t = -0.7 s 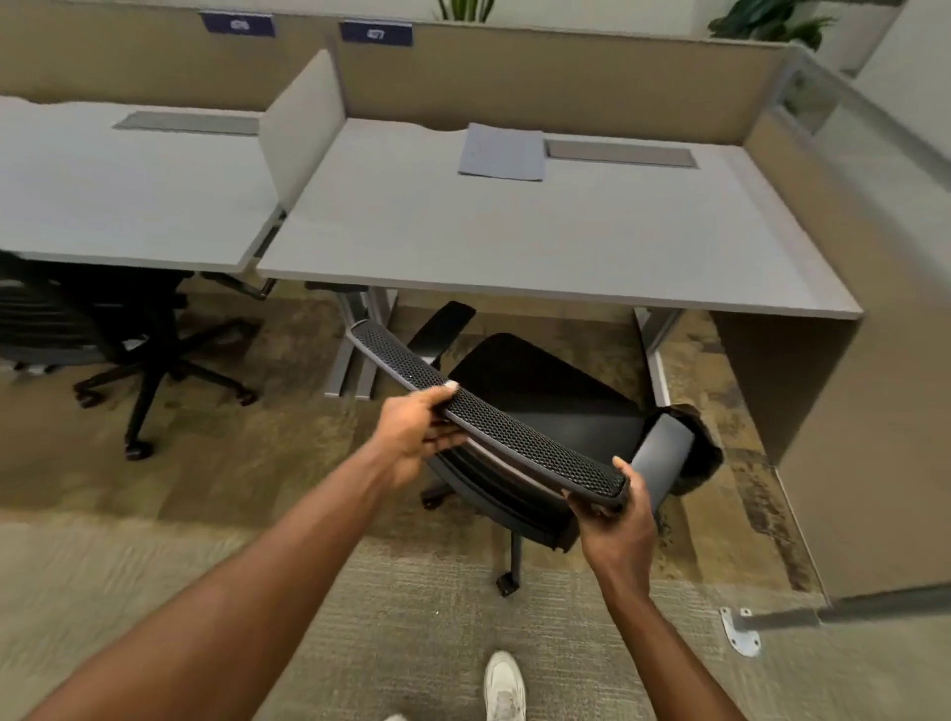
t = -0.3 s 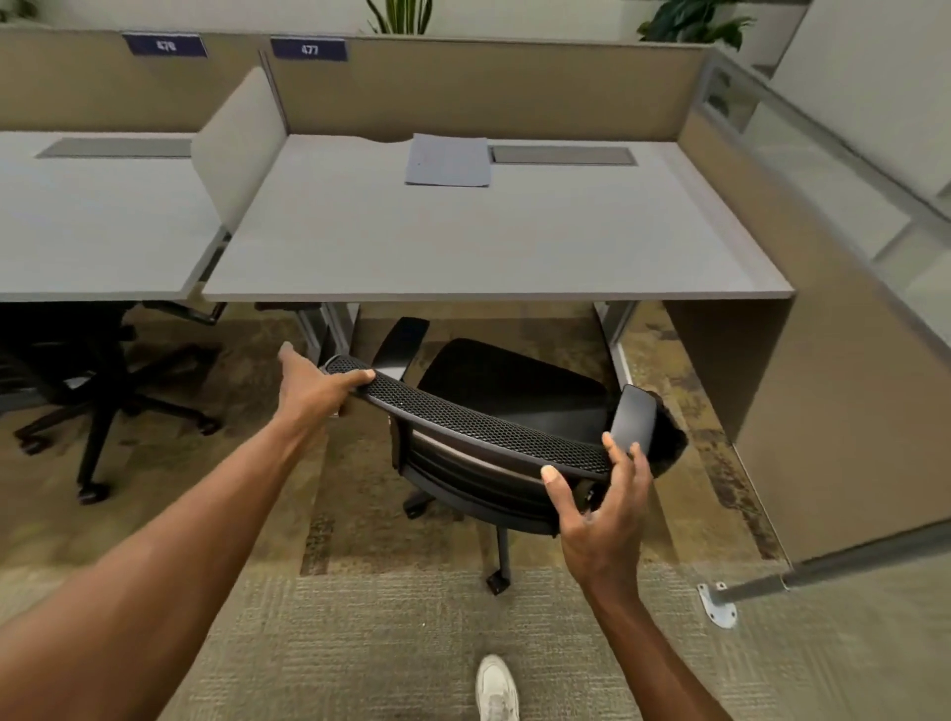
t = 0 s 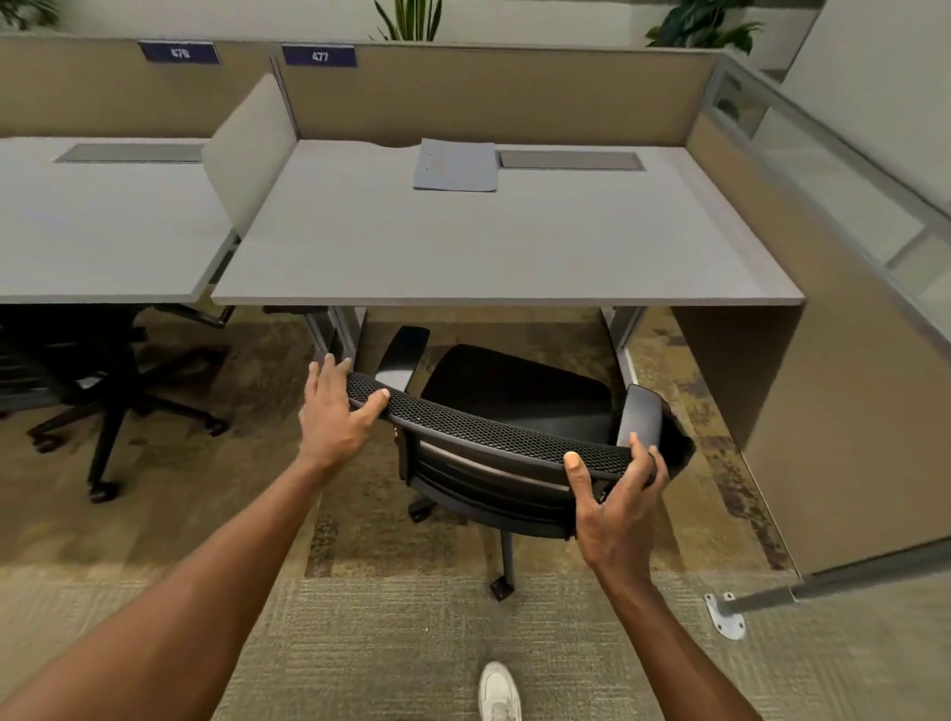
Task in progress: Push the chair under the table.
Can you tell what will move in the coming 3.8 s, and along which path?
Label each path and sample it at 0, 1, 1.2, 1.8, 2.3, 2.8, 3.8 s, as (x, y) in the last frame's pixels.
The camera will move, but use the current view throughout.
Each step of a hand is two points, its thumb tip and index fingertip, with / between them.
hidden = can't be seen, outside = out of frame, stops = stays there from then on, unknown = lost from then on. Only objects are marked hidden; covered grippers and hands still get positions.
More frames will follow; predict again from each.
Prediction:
black mesh-back office chair: (499, 458) (526, 434) (531, 424) (523, 371) (491, 338) (472, 316) (499, 299)
left hand: (382, 391)/(354, 363) (427, 399)/(421, 405) (436, 389)/(427, 395) (436, 337)/(423, 346) (421, 298)/(408, 309) (424, 274)/(405, 286) (442, 259)/(423, 273)
right hand: (573, 460)/(628, 435) (627, 422)/(667, 390) (630, 408)/(669, 378) (603, 351)/(641, 327) (574, 317)/(611, 300) (563, 292)/(601, 280) (580, 275)/(608, 260)

